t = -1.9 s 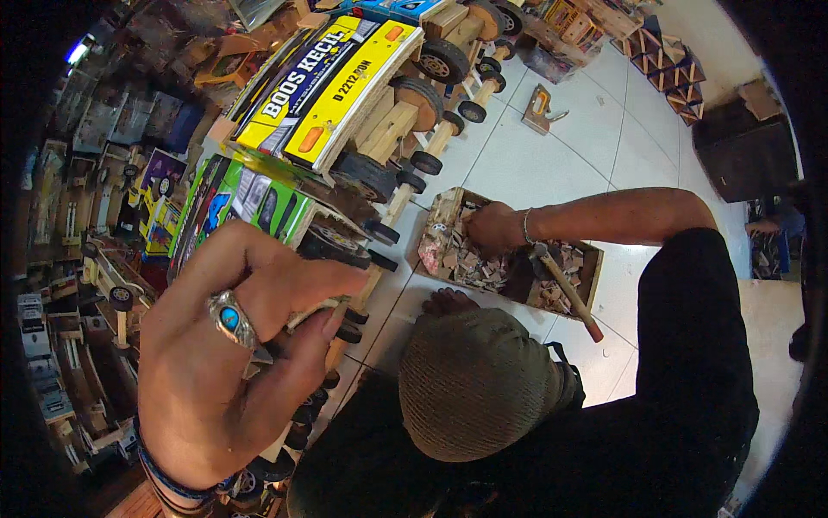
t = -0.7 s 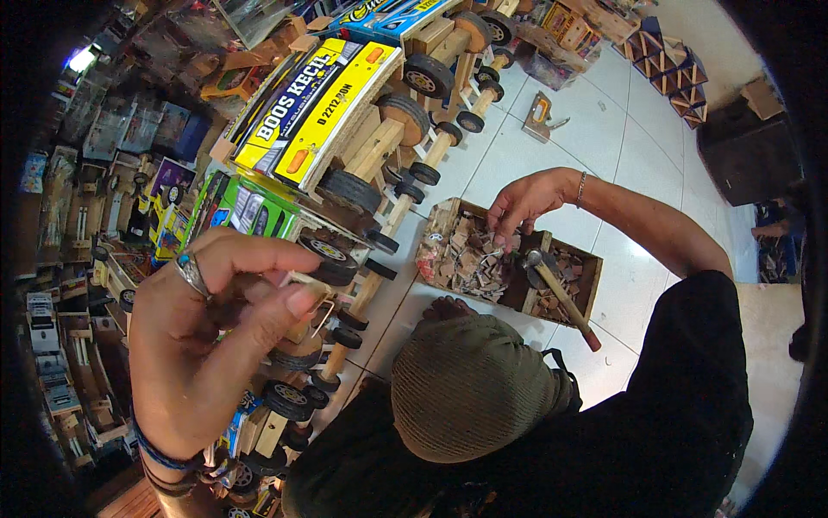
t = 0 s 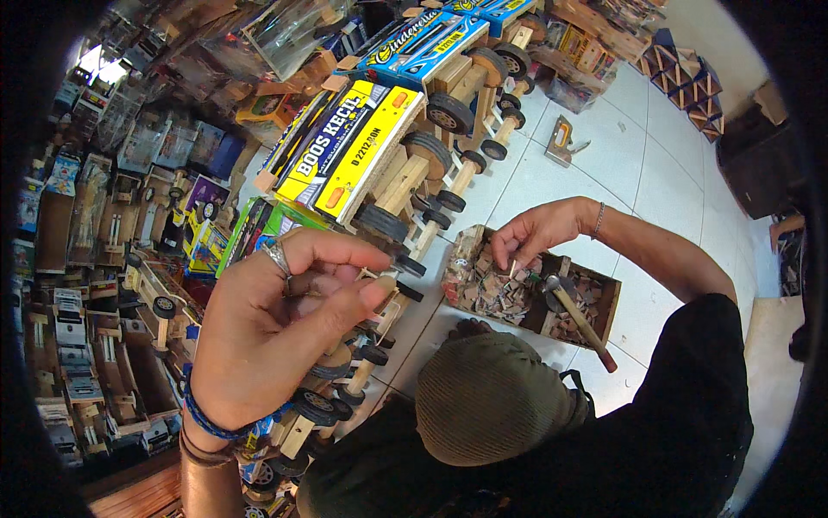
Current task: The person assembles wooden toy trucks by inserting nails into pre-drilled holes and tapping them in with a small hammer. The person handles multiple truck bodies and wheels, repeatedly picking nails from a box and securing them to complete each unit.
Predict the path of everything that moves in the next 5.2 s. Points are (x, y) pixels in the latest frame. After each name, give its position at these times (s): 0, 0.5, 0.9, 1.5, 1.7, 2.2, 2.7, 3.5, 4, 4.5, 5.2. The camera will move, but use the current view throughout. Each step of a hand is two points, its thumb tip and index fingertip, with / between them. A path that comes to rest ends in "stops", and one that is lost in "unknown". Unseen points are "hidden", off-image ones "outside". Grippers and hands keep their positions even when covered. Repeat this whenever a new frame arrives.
small wooden-handled hammer: (577, 317) (577, 317) (577, 320) (594, 235) (544, 235) (439, 189) (258, 166) (243, 191) (239, 198) (225, 202) (222, 186)
small wooden mirror piece with nail: (376, 277) (340, 251) (249, 203) (288, 206) (295, 207) (303, 210) (310, 209) hidden hidden hidden hidden
left hand: (372, 296)/(374, 256) (326, 266)/(321, 221) (228, 204)/(236, 196) (268, 201)/(279, 198) (273, 205)/(284, 197) (277, 201)/(284, 200) (284, 205)/(284, 201) (278, 206)/(280, 196) (274, 207)/(271, 200) (278, 210)/(272, 208) (281, 204)/(278, 207)
right hand: (516, 271)/(500, 272) (502, 253)/(494, 249) (582, 336)/(586, 323) (603, 240)/(585, 231) (562, 247)/(543, 234) (489, 211)/(471, 176) (394, 178)/(347, 137) (384, 191)/(317, 163) (382, 202)/(305, 171) (377, 198)/(296, 169) (389, 176)/(314, 149)

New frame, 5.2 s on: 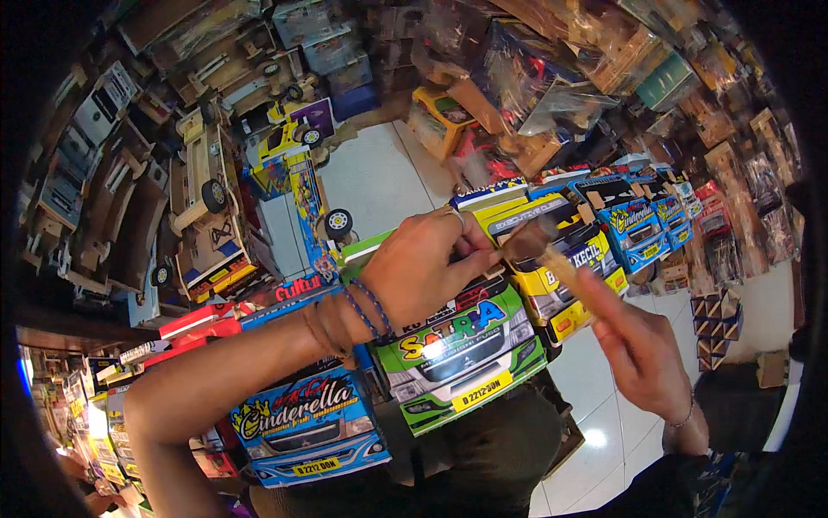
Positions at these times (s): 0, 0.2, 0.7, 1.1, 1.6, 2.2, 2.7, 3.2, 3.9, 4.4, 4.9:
small wooden-handled hammer: (589, 297) (576, 312) (593, 303) (599, 277) (587, 300) (592, 289) (668, 314) (568, 425) (532, 395) (540, 395) (609, 407)
left hand: (488, 261)/(475, 255) (490, 261)/(477, 254) (482, 264)/(477, 251) (491, 264)/(476, 250) (497, 263)/(478, 251) (492, 265)/(477, 251) (490, 267)/(478, 243) outside outside outside/(589, 505) (573, 450)/(577, 405)
right hand: (600, 335)/(582, 279) (599, 340)/(575, 284) (612, 330)/(578, 282) (618, 309)/(584, 256) (614, 310)/(574, 265) (609, 316)/(576, 264) (660, 333)/(672, 275) (553, 402)/(554, 398) (509, 387)/(511, 372) (510, 394)/(513, 392) (579, 429)/(585, 397)

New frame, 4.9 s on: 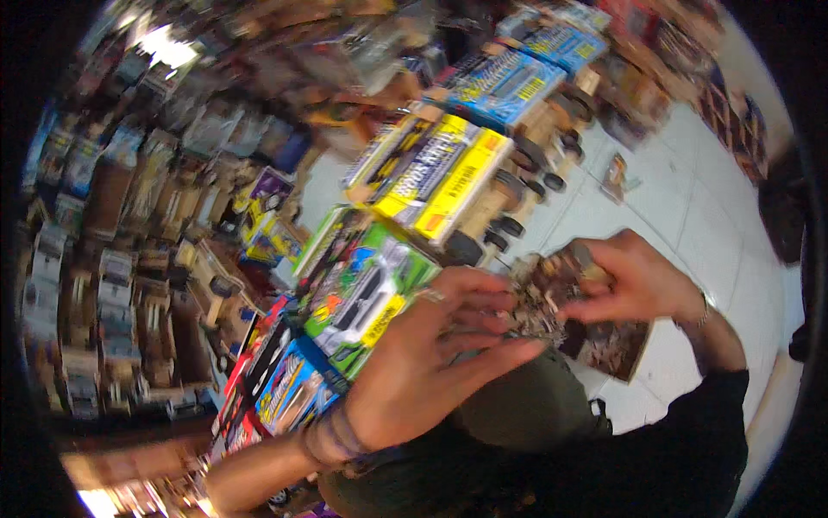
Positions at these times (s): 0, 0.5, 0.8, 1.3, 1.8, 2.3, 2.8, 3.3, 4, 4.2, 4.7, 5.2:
small wooden-handled hammer: (598, 276) (584, 244) (615, 231) (576, 240) (507, 218) (435, 209) (415, 264) (404, 273) (405, 225) (402, 241) (409, 235) (406, 233)
small wooden mirror piece with nail: (554, 311) (303, 284) (293, 294) (293, 293) (300, 313) (304, 313) stops
left hand: (522, 348)/(503, 293) (331, 306)/(339, 272) (306, 293)/(315, 280) (309, 301)/(317, 295) (314, 303)/(321, 297) (316, 301)/(323, 294) (316, 301)/(324, 295) (320, 298)/(326, 294) stops
right hand: (572, 318)/(561, 278) (562, 221)/(545, 170) (623, 125)/(600, 124) (560, 235)/(562, 189) (501, 233)/(488, 191) (449, 248)/(426, 195) (445, 288)/(398, 242) (450, 295)/(382, 255) (453, 275)/(377, 236) (451, 273)/(380, 236) (446, 257)/(389, 223) (451, 264)/(388, 236)

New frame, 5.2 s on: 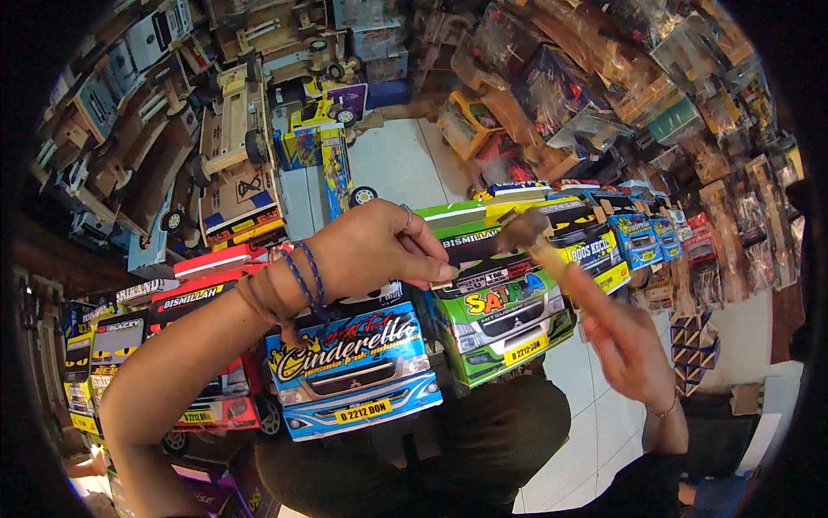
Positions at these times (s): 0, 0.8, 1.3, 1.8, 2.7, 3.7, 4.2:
small wooden-handled hammer: (576, 291) (629, 397) (535, 379) (549, 387) (631, 378) (625, 377) (592, 336)
small wooden mirror piece with nail: hidden hidden hidden hidden (576, 382) (281, 316) (282, 322)
left hand: (451, 275)/(438, 268) (407, 232)/(398, 236) (388, 205)/(386, 208) (376, 198)/(377, 200) (557, 391)/(574, 346) (278, 313)/(282, 296) (278, 319)/(283, 299)
right hand: (584, 332)/(565, 283) (627, 363)/(613, 356) (501, 373)/(504, 371) (526, 379)/(532, 372) (593, 392)/(587, 372) (679, 320)/(680, 303) (575, 372)/(585, 322)

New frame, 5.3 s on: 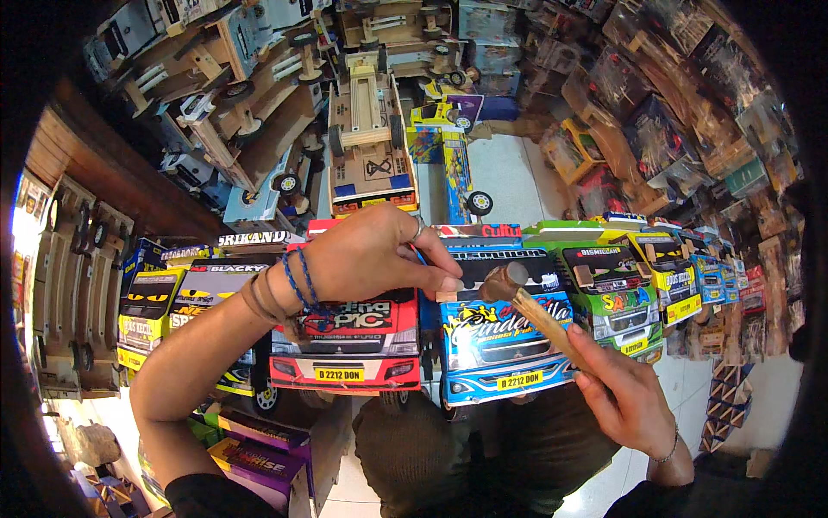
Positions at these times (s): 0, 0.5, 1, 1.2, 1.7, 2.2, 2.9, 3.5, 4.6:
small wooden-handled hammer: (564, 341) (563, 343) (592, 322) (586, 321) (743, 330) (668, 416) (603, 439) stops
left hand: (451, 289)/(448, 277) (452, 289)/(449, 277) (454, 287)/(449, 277) (454, 289)/(449, 279) (433, 290)/(435, 276) (498, 253)/(460, 237) (569, 410)/(576, 402) (564, 407)/(579, 395) (569, 413)/(574, 405)
right hand: (581, 382)/(577, 326) (583, 383)/(575, 327) (594, 371)/(594, 313) (598, 369)/(601, 306) (709, 363)/(724, 307) (663, 400)/(656, 403) (594, 428)/(598, 422) stops

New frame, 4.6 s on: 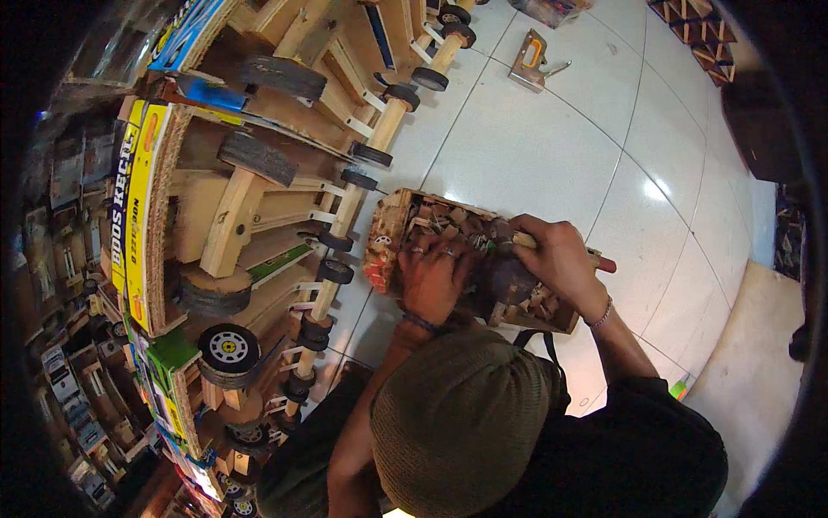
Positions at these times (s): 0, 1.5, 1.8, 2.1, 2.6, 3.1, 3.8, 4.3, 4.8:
small wooden-handled hammer: (550, 249) (260, 342) (367, 319) (303, 363) (147, 381) (155, 398) (174, 429) (177, 429) (165, 425)
small wooden mirror piece with nail: hidden (133, 416) (160, 390) (165, 397) (166, 388) (164, 391) hidden hidden hidden
left hand: (469, 260)/(466, 245) (126, 427)/(126, 390) (148, 398)/(156, 370) (152, 407)/(164, 376) (157, 401)/(165, 368) (156, 403)/(166, 374) (156, 400)/(162, 366) (158, 395)/(163, 366) (161, 387)/(164, 361)

